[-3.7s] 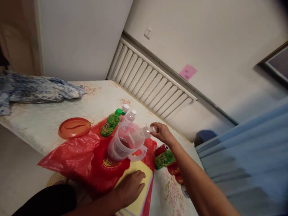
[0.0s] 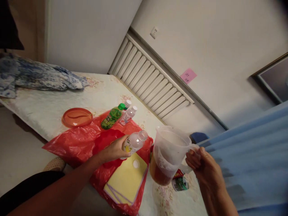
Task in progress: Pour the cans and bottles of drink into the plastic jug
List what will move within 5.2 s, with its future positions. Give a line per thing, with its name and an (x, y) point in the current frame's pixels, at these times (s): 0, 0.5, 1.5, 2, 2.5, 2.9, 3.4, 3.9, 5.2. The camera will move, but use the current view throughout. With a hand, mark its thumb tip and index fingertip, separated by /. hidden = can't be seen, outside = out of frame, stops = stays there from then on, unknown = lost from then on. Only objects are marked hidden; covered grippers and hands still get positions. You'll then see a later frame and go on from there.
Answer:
clear plastic jug: (169, 154) (167, 160) (165, 156) (165, 156) (165, 156) (165, 156) (165, 156) (165, 156) (148, 133)
clear bottle with lemon label: (131, 145) (128, 143) (127, 144) (127, 144) (127, 144) (127, 144) (127, 144) (127, 144) (119, 127)
left hand: (130, 154)/(133, 138) (127, 152)/(130, 137) (126, 152)/(130, 138) (127, 151)/(131, 139) (127, 151)/(131, 139) (127, 151)/(130, 139) (127, 151)/(131, 140) (127, 151)/(130, 141) (120, 136)/(117, 123)
right hand: (200, 147)/(193, 156) (194, 144)/(187, 155) (182, 134)/(181, 146) (182, 133)/(179, 144) (181, 132)/(179, 144) (180, 132)/(182, 145) (179, 132)/(181, 144) (178, 132)/(180, 144) (172, 128)/(174, 137)

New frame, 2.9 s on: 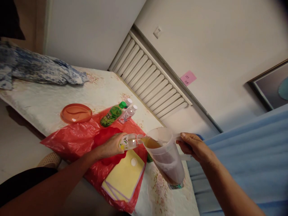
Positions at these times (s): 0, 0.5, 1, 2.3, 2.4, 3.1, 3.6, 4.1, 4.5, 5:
clear plastic jug: (166, 155) (165, 156) (166, 155) (149, 132) (144, 131) (125, 133) stops
clear bottle with lemon label: (126, 142) (126, 142) (127, 143) (119, 125) (117, 124) (106, 119) (107, 119) (107, 119) (107, 125) (130, 164)
white cap of lemon-label bottle: (134, 161) (134, 161) (134, 161) (134, 161) (134, 161) (134, 161) (135, 162) (136, 163) (138, 165) (147, 162)
left hand: (126, 150)/(130, 138) (126, 149)/(131, 138) (127, 149)/(130, 139) (120, 134)/(117, 121) (119, 132)/(115, 119) (112, 126)/(103, 113) (112, 128)/(105, 115) (112, 128)/(104, 116) (111, 135)/(102, 121) (123, 175)/(126, 153)
right hand: (180, 133)/(181, 145) (180, 133)/(181, 145) (179, 133)/(179, 144) (172, 129)/(173, 138) (168, 130)/(168, 137) (146, 137)/(142, 143) (132, 163)/(135, 155) (131, 164)/(134, 159) (136, 164)/(136, 160) (139, 166)/(140, 164)

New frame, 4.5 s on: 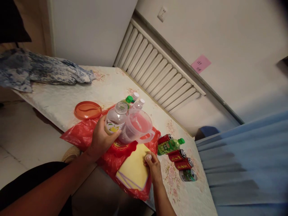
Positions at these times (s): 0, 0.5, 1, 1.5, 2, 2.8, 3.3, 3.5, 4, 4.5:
clear bottle with lemon label: (115, 119) (140, 156) (149, 162) (150, 162) (150, 162) (151, 161) (151, 161) (151, 161) (152, 160) (154, 160)
white cap of lemon-label bottle: (148, 157) (157, 155) (171, 151) (168, 153) (167, 154) (168, 153) (168, 154) (169, 153) (166, 152) (168, 156)
left hand: (119, 129)/(110, 116) (134, 167)/(135, 147) (142, 173)/(146, 154) (144, 172)/(148, 154) (145, 171)/(150, 156) (146, 171)/(150, 155) (147, 171)/(150, 156) (147, 170)/(150, 155) (148, 169)/(151, 152) (148, 168)/(152, 153)
right hand: (146, 156)/(147, 153) (149, 158)/(150, 156) (176, 154)/(170, 147) (170, 156)/(167, 149) (164, 155)/(167, 151) (168, 157)/(170, 150) (168, 156)/(171, 147) (169, 157)/(171, 147) (161, 160)/(167, 149) (147, 164)/(153, 159)

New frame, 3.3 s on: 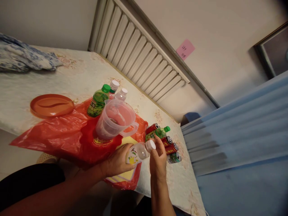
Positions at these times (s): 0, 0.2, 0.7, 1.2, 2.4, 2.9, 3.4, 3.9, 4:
clear bottle with lemon label: (136, 154) (136, 154) (136, 153) (139, 152) (160, 145) stops
white cap of lemon-label bottle: (151, 145) (151, 145) (149, 144) (153, 146) (172, 139) stops
right hand: (152, 148)/(155, 137) (153, 148)/(155, 137) (145, 152)/(152, 140) (132, 158)/(138, 151) (158, 145)/(161, 144) (153, 150)/(156, 150) stops

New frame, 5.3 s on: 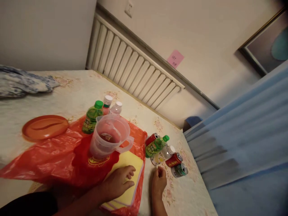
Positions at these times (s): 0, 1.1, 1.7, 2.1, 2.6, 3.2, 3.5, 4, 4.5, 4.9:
clear plastic jug: (109, 137) (109, 137) (109, 137) (109, 137) (109, 137) (109, 137) (109, 137) (109, 137) (113, 133) (141, 127)
clear bottle with pink floral label: (115, 111) (115, 115) (145, 152) (136, 173) (136, 178) (133, 182) (132, 184) (132, 192) (129, 191) (124, 167)
white cap of floral-label bottle: (119, 104) (121, 111) (160, 144) (151, 163) (153, 162) (132, 163) (129, 167) (125, 169) stops
left hand: (130, 184)/(135, 173) (124, 190)/(129, 181) (129, 180)/(130, 155) (132, 191)/(137, 162) (125, 202)/(134, 174) unknown
right hand: (157, 168)/(158, 167) (121, 113)/(118, 108) (158, 144)/(155, 140) (147, 166)/(143, 162) (151, 165)/(148, 156) (132, 165)/(131, 163) (128, 169)/(128, 163) (134, 146)/(128, 145) (139, 130)/(137, 140) (168, 127)/(170, 137)

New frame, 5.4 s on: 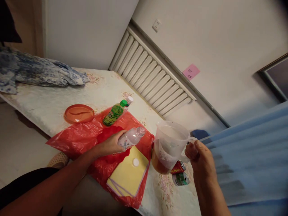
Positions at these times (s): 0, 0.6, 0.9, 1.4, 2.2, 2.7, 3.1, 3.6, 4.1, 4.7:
clear plastic jug: (169, 147) (166, 150) (166, 149) (166, 147) (167, 146) (167, 145) (167, 145) (167, 145) (167, 146) (159, 144)
right hand: (195, 140)/(196, 152) (190, 135)/(190, 145) (186, 132)/(184, 140) (182, 129)/(183, 137) (180, 126)/(180, 134) (179, 126)/(179, 134) (178, 126)/(179, 134) (178, 126)/(179, 134) (178, 126)/(178, 134) (179, 128)/(180, 137)

